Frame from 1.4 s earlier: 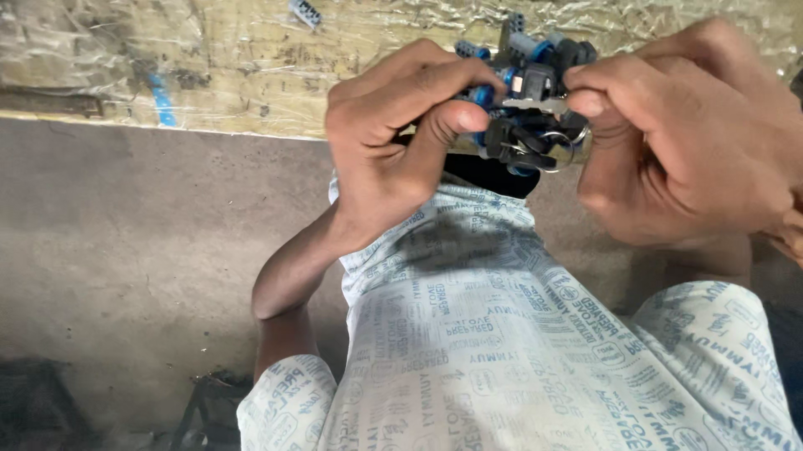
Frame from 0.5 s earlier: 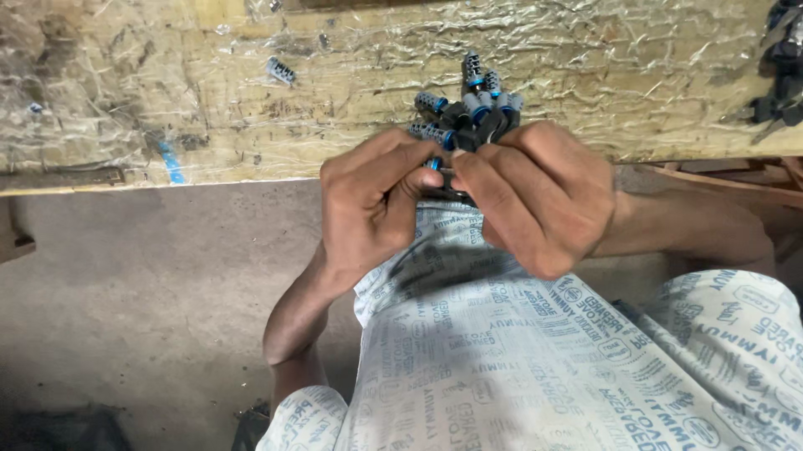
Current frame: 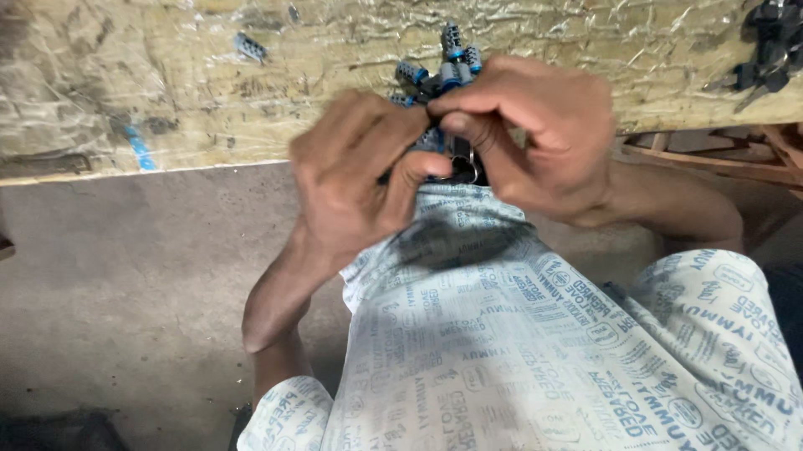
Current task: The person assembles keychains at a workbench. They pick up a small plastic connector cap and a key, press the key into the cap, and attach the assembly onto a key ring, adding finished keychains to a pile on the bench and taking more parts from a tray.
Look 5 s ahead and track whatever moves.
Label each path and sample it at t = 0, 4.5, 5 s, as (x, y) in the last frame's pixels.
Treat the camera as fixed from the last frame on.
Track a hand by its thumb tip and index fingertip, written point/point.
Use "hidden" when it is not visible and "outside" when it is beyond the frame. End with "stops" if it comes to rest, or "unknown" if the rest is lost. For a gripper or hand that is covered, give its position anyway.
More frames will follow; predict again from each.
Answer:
left hand: (428, 166)/(420, 114) (389, 67)/(392, 70) (383, 66)/(390, 69)

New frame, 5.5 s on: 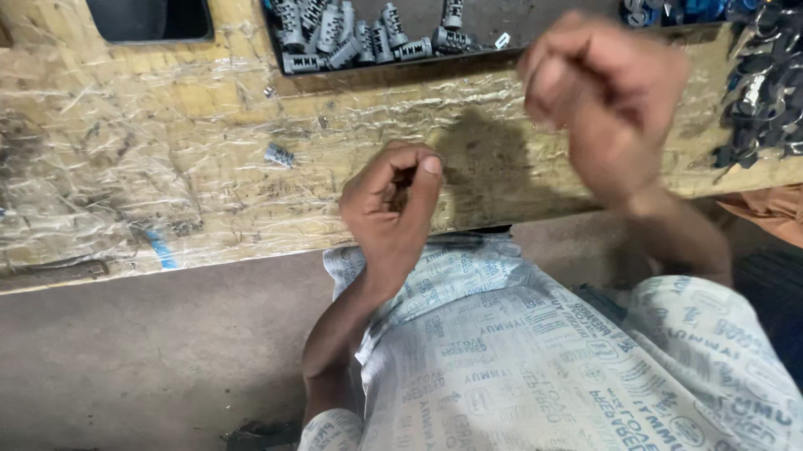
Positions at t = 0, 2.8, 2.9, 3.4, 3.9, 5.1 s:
tiny metal lock insert: hidden hidden (414, 151) (476, 199) (483, 216) (411, 159)
left hand: (434, 159)/(437, 161) (392, 145)/(401, 156) (400, 156)/(413, 159) (458, 201)/(475, 207) (467, 213)/(478, 216) (410, 166)/(430, 176)
right hand: (536, 88)/(519, 94) (408, 26)/(419, 3) (406, 133)/(424, 123) (482, 212)/(500, 210) (484, 223)/(512, 205) (548, 27)/(549, 26)

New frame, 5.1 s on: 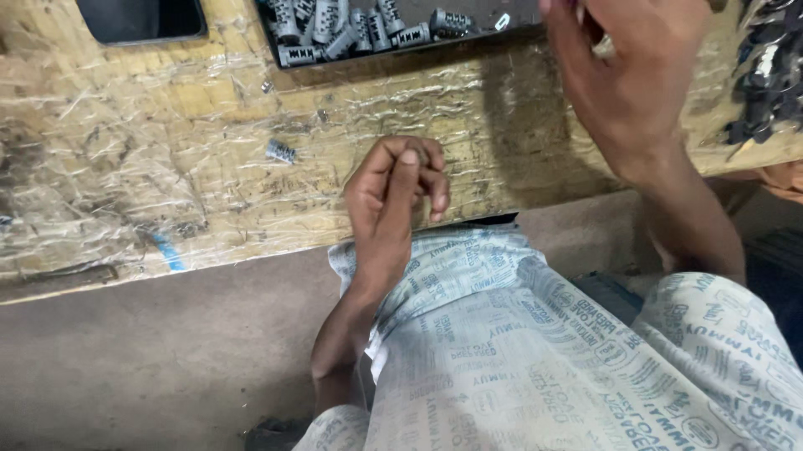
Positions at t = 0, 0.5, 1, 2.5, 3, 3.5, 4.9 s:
bunch of black-headed keys: hidden hidden hidden hidden (753, 123) (753, 123) (693, 140)
grey slotted lock cylinder: hidden (514, 190) (510, 223) (432, 156) (468, 148) hidden (436, 160)
blue lock cap: hidden hidden hidden hidden (540, 41) (477, 247) (439, 153)
tiny metal lock insert: (413, 148) (496, 186) hidden hidden hidden hidden hidden
left hand: (411, 155)/(433, 164) (484, 189)/(491, 203) (492, 218)/(486, 222) (427, 153)/(419, 145) (462, 148)/(452, 139) (466, 243)/(463, 228) (453, 155)/(443, 146)
right hand: (547, 4)/(548, 3) (528, 195)/(536, 165) (508, 236)/(531, 223) unknown

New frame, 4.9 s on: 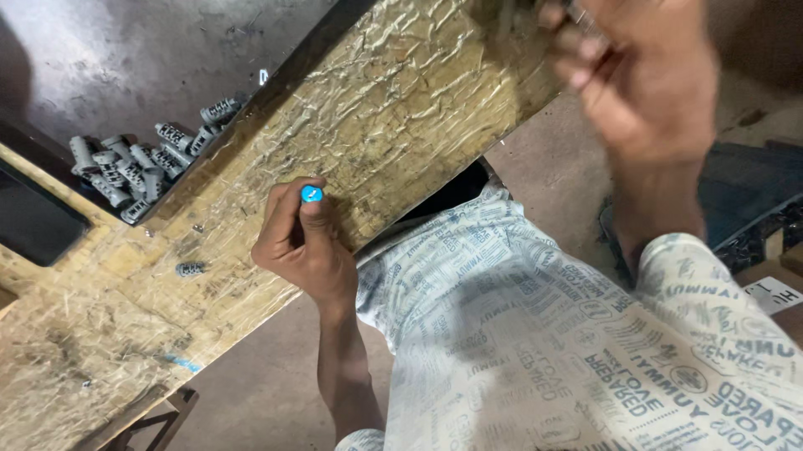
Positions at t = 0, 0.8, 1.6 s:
bunch of black-headed keys: (565, 19) (367, 156) (348, 171)
blue lock cap: (311, 193) (371, 209) (354, 238)
left hand: (315, 192)/(320, 180) (378, 212)/(381, 200) (330, 233)/(338, 266)
right hand: (558, 6)/(543, 27) (395, 200)/(413, 195) (377, 239)/(365, 201)

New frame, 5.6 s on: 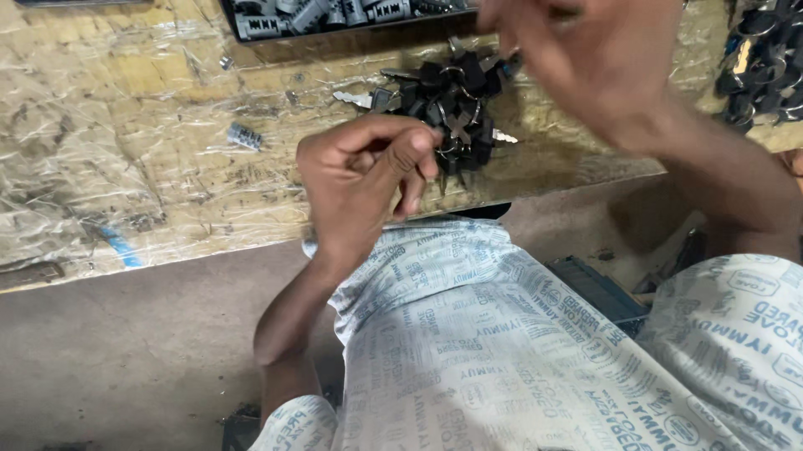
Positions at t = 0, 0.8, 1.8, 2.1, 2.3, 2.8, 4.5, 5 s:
tiny metal lock insert: hidden (423, 152) (455, 164) (375, 130) (395, 140) (387, 132) (379, 145) (469, 143)
left hand: (420, 138)/(430, 138) (405, 152)/(418, 153) (444, 173)/(443, 175) (365, 129)/(369, 128) (386, 138)/(383, 140) (378, 136)/(385, 137) (366, 150)/(381, 151) (446, 148)/(459, 166)
right hand: (454, 57)/(459, 31) (454, 116)/(466, 108) (471, 157)/(470, 141) unknown

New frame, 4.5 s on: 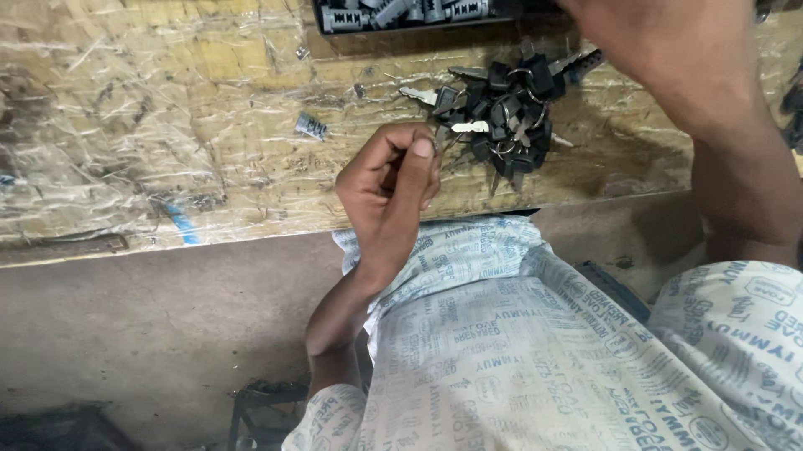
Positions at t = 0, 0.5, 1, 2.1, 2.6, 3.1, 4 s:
grey slotted lock cylinder: hidden (551, 158) (551, 168) (450, 153) (411, 147) (499, 183) hidden
blue lock cap: hidden hidden hidden hidden hidden (614, 50) (488, 226)
tiny metal lock insert: (434, 140) (532, 146) hidden hidden hidden hidden hidden
left hand: (421, 144)/(436, 147) (508, 149)/(518, 168) (535, 165)/(529, 172) (444, 149)/(432, 138) (405, 148)/(394, 133) (492, 177)/(501, 175) (501, 210)/(515, 192)

